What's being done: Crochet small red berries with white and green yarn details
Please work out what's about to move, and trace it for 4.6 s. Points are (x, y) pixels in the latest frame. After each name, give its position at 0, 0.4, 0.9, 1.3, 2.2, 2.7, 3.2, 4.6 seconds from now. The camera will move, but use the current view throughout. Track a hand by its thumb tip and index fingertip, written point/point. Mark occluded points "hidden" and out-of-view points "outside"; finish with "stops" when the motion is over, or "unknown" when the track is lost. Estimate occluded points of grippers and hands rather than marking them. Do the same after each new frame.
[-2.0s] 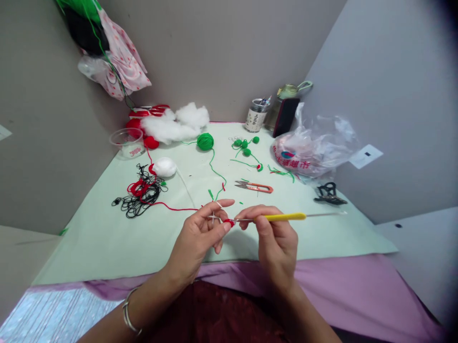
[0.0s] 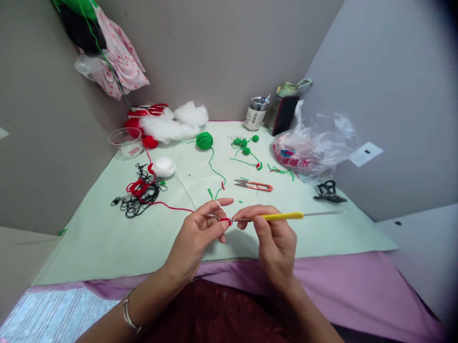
yellow-handled crochet hook: (283, 216) (287, 230) (271, 243) (276, 223) (291, 218) (285, 219) (284, 218) (281, 209)
white yarn strand: (186, 191) (184, 194) (182, 196) (182, 195) (180, 196) stops
right hand: (254, 215)/(241, 217) (251, 220)/(238, 219) (244, 220)/(234, 216) (244, 215)/(235, 216) (263, 212)/(253, 213) (256, 216)/(247, 219) (257, 216)/(248, 220) (257, 210)/(245, 215)

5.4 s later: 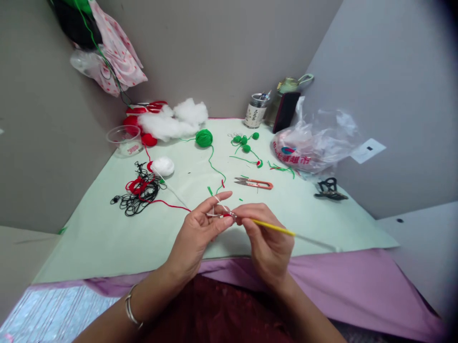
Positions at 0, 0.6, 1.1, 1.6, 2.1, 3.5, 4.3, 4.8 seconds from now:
yellow-handled crochet hook: (275, 228) (280, 208) (277, 216) (290, 217) (284, 219) (282, 215) (278, 207) (288, 222)
left hand: (237, 216)/(232, 194) (233, 214)/(234, 199) (235, 216)/(235, 205) (231, 215)/(231, 210) (236, 218)/(234, 206) (233, 214)/(233, 196) (235, 216)/(235, 201) (232, 218)/(233, 204)
right hand: (240, 219)/(229, 216) (253, 208)/(243, 210) (249, 208)/(240, 210) (261, 210)/(251, 213) (254, 213)/(243, 216) (252, 211)/(241, 215) (254, 207)/(243, 210) (255, 219)/(243, 218)

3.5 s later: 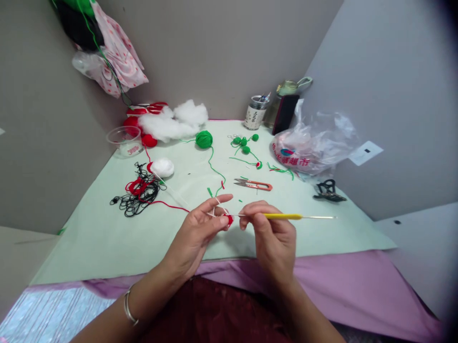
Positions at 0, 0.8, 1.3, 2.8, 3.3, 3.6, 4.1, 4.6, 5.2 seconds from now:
yellow-handled crochet hook: (283, 216) (279, 209) (288, 224) (278, 217) (283, 213) (273, 260) (284, 220) (287, 216) (280, 209)
right hand: (252, 213)/(241, 216) (255, 208)/(243, 212) (256, 220)/(244, 220) (251, 212)/(241, 214) (256, 212)/(244, 216) (242, 233)/(230, 227) (253, 214)/(241, 216) (254, 212)/(243, 213) (256, 209)/(245, 214)

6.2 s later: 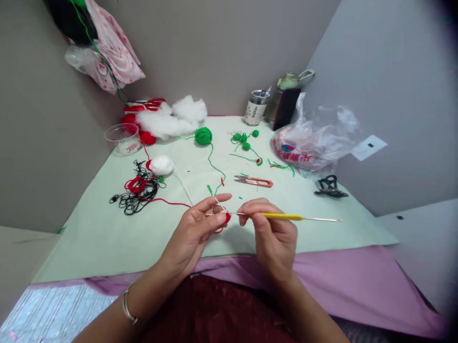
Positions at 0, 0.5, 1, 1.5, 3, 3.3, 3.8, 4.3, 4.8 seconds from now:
yellow-handled crochet hook: (282, 216) (273, 228) (274, 213) (274, 229) (272, 213) (272, 205) (282, 222) (252, 270) (289, 217)
right hand: (250, 212)/(239, 214) (239, 219)/(229, 215) (248, 208)/(238, 211) (244, 214)/(234, 212) (245, 209)/(235, 210) (253, 205)/(243, 210) (251, 217)/(238, 220) (232, 230)/(218, 224) (260, 212)/(250, 215)

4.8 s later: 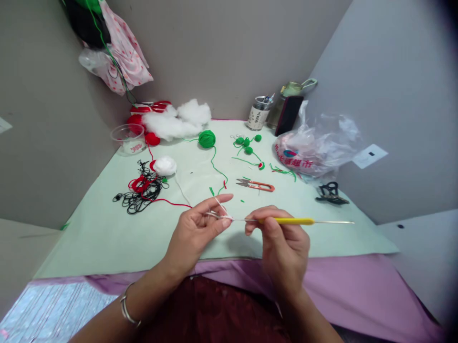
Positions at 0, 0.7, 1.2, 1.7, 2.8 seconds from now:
yellow-handled crochet hook: (293, 221) (280, 227) (274, 214) (308, 199) (325, 225)
red and white crochet berry: (227, 219) (233, 218) (238, 220) (283, 228) (323, 275)
white yarn strand: (182, 191) (188, 191) (188, 192) (239, 213) (212, 238)
green yarn strand: (216, 169) (216, 169) (216, 169) (216, 169) (206, 149)
left hand: (234, 217)/(231, 195) (236, 212)/(238, 198) (240, 216)/(238, 200) (218, 208)/(224, 210) (214, 145)/(212, 151)
right hand: (265, 215)/(255, 218) (250, 216)/(241, 212) (249, 210)/(240, 209) (298, 203)/(285, 211) (320, 242)/(307, 253)

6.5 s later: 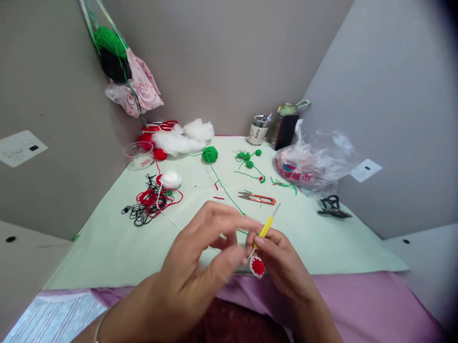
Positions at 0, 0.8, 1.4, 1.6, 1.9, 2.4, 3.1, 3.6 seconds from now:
yellow-handled crochet hook: (266, 229) (263, 237) (298, 264) (275, 283) (286, 288) (303, 235) (299, 249) (291, 227)
red and white crochet berry: (258, 267) (254, 285) (251, 243) (248, 244) (246, 243) (242, 243) (234, 234) (249, 239)
white yarn strand: (170, 220) (179, 226) stops
green yarn strand: (226, 191) (220, 180) (220, 188) (223, 188) stops
left hand: (230, 248)/(246, 223) (248, 233)/(263, 230) (254, 226)/(251, 205) (252, 229)/(249, 207) (261, 244)/(256, 212) (249, 234)/(250, 212) (245, 226)/(247, 211) (253, 238)/(250, 214)
right hand: (252, 234)/(248, 245) (250, 250)/(244, 258) (259, 241)/(251, 234) (257, 246)/(249, 233) (259, 247)/(255, 241) (280, 229)/(268, 230) (264, 234)/(253, 228) (270, 223)/(260, 226)

